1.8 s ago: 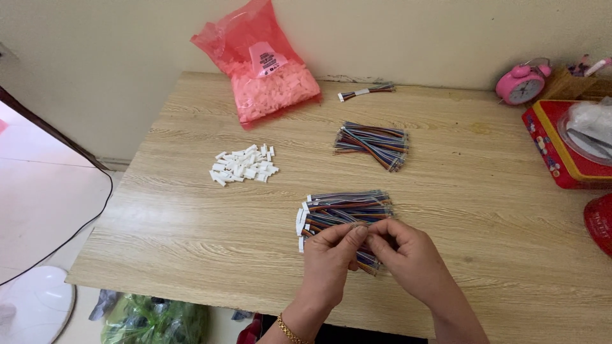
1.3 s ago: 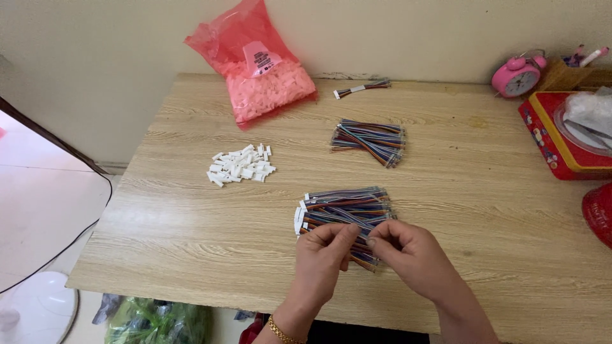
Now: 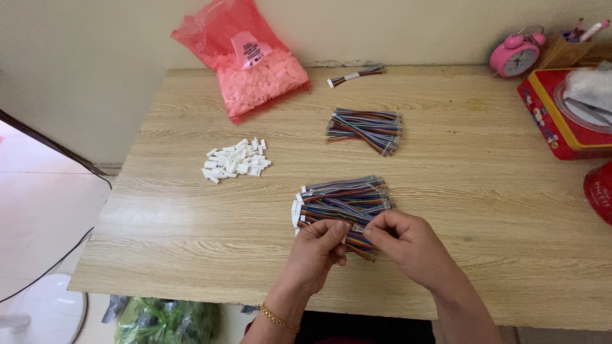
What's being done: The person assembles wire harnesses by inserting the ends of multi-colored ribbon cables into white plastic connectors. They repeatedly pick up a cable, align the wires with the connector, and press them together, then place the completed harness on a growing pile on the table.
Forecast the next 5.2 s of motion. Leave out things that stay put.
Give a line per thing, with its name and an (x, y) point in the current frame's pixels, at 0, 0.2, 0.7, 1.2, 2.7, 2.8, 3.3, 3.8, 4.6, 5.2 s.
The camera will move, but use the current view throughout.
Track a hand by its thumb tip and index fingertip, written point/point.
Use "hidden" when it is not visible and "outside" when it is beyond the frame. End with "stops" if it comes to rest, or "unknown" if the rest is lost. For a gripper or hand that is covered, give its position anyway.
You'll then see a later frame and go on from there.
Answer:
multi-colored ribbon cable: (371, 232) (374, 233) (389, 242) (394, 246) (399, 248) (399, 248) (404, 250) (386, 236) (342, 215) hidden
white plastic connector: (345, 232) (349, 235) (350, 235) (349, 236) (351, 234) (351, 235) (354, 237) (340, 223) (297, 210) hidden
multi-colored ribbon cable: (361, 134) (361, 134) (361, 134) (361, 134) (361, 134) (361, 134) (361, 134) (361, 134) (373, 133) (333, 187)
left hand: (341, 223)/(345, 231) (343, 224)/(350, 231) (342, 222)/(350, 231) (340, 222)/(347, 230) (346, 226)/(354, 233) (347, 226)/(354, 232) (348, 231)/(354, 238) (335, 220)/(342, 226) (305, 208)/(301, 196) (363, 201)/(371, 213)
right hand: (369, 232)/(370, 238) (370, 230)/(370, 237) (369, 234)/(373, 240) (366, 239)/(374, 239) (370, 236)/(376, 237) (369, 236)/(374, 238) (365, 239)/(372, 241) (349, 223)/(353, 224) (387, 149)/(391, 148) (376, 219)/(384, 192)

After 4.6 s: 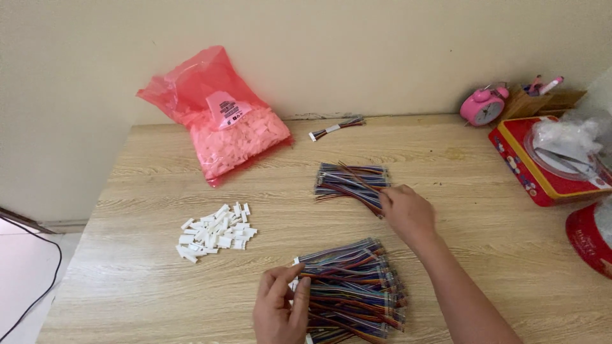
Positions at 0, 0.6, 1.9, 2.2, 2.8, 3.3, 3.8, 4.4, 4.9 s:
multi-colored ribbon cable: (365, 182) (348, 280) (370, 287) (366, 289) (367, 294) (373, 298) (379, 310) (391, 319) (398, 326)
left hand: (304, 279)/(298, 264) (375, 275)/(385, 288) (386, 294)/(394, 304) (380, 291)/(384, 299) (384, 290)/(387, 308) (316, 267)/(327, 266) (335, 275)/(341, 291) (358, 292)/(364, 296) (368, 298)/(373, 295)
right hand: (381, 198)/(384, 195) (394, 300)/(402, 268) (409, 296)/(403, 299) (407, 298)/(404, 299) (413, 299)/(410, 301) (422, 297)/(418, 301) (412, 301)/(407, 282) (373, 304)/(364, 294) (375, 301)/(365, 302)

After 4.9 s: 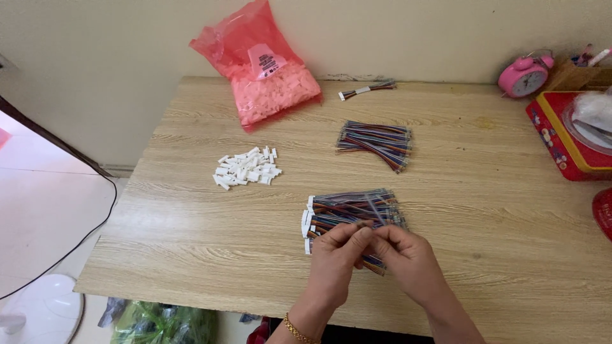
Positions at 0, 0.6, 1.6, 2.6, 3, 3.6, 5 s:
multi-colored ribbon cable: (384, 242) (388, 243) (392, 250) (397, 249) (398, 252) (392, 248) (398, 257)
left hand: (366, 230)/(372, 230) (361, 230)/(366, 233) (358, 231)/(363, 234) (360, 232)/(365, 232) (358, 234)/(366, 237) (357, 236)/(363, 241) (358, 242)/(363, 243)
right hand: (374, 240)/(366, 241) (377, 240)/(370, 241) (377, 246)/(374, 249) (379, 245)/(376, 251) (377, 249)/(376, 258) (368, 245)/(365, 252) (372, 249)/(373, 254)

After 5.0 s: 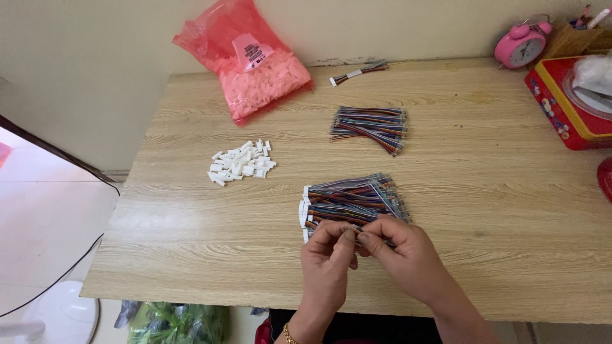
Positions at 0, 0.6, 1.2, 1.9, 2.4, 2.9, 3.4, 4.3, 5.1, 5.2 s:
multi-colored ribbon cable: (389, 244) (388, 243) (389, 243) (383, 242) (384, 242) (390, 236) (394, 238) (397, 246) (402, 255) (402, 255)
white plastic connector: hidden hidden hidden hidden hidden hidden (225, 183) (346, 240) stops
left hand: (349, 232)/(354, 233) (347, 234)/(352, 234) (338, 226)/(358, 231) (344, 233)/(353, 233) (345, 231)/(353, 235) (257, 190)/(260, 188) (228, 184)/(223, 185) (338, 237)/(348, 228) (341, 240)/(350, 225) (342, 243)/(351, 226)
right hand: (363, 238)/(365, 243) (360, 238)/(359, 239) (363, 238)/(362, 245) (358, 239)/(358, 244) (372, 235)/(369, 237) (372, 227)/(374, 231) (375, 231)/(377, 239) (372, 243)/(372, 253) (367, 256)/(374, 264) (366, 257)/(375, 265)

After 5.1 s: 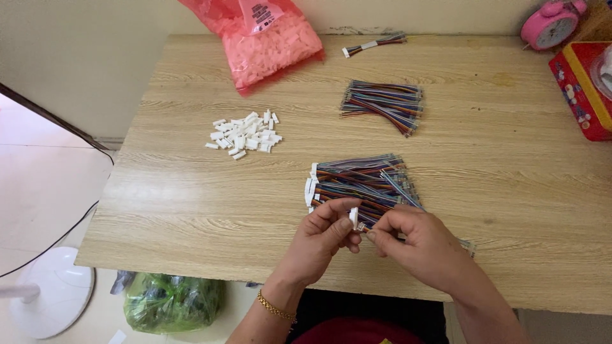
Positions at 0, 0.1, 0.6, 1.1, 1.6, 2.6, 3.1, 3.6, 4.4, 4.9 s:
multi-colored ribbon cable: (411, 237) (411, 238) (412, 238) (416, 238) (419, 238) (428, 231) (428, 232) (423, 235) stops
left hand: (348, 219)/(358, 204) (349, 222)/(358, 205) (349, 224)/(359, 209) (351, 225)/(362, 210) (358, 231)/(364, 215) (360, 229)/(366, 213) (361, 232)/(366, 217) (357, 229)/(362, 213) (353, 227)/(359, 211) (357, 234)/(362, 219)
right hand: (374, 236)/(381, 245) (373, 238)/(381, 245) (373, 237)/(386, 247) (375, 239)/(387, 244) (376, 239)/(385, 243) (376, 236)/(384, 236) (373, 238)/(382, 237) (378, 229)/(378, 235) (373, 235)/(376, 227) (372, 241)/(373, 241)

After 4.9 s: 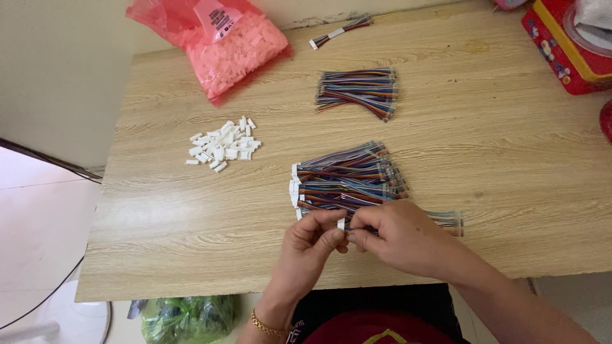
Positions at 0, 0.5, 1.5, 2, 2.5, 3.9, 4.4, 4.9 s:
multi-colored ribbon cable: (404, 224) (394, 222) (342, 190) (338, 195) (363, 210) (372, 217) (390, 221) (386, 220)
white plastic connector: (341, 225) (328, 217) (305, 193) (292, 179) (309, 189) (334, 202) hidden hidden
left hand: (341, 232)/(345, 215) (329, 226)/(332, 212) (359, 212)/(353, 203) (367, 200)/(370, 215) (316, 194)/(323, 196) (348, 208)/(353, 209) (343, 207)/(351, 210) (341, 208)/(351, 216)
right hand: (353, 238)/(356, 237) (355, 228)/(351, 216) (384, 206)/(386, 206) (384, 212)/(386, 212) (416, 220)/(412, 222) (367, 216)/(369, 224) (370, 218)/(372, 217) (366, 218)/(366, 219)

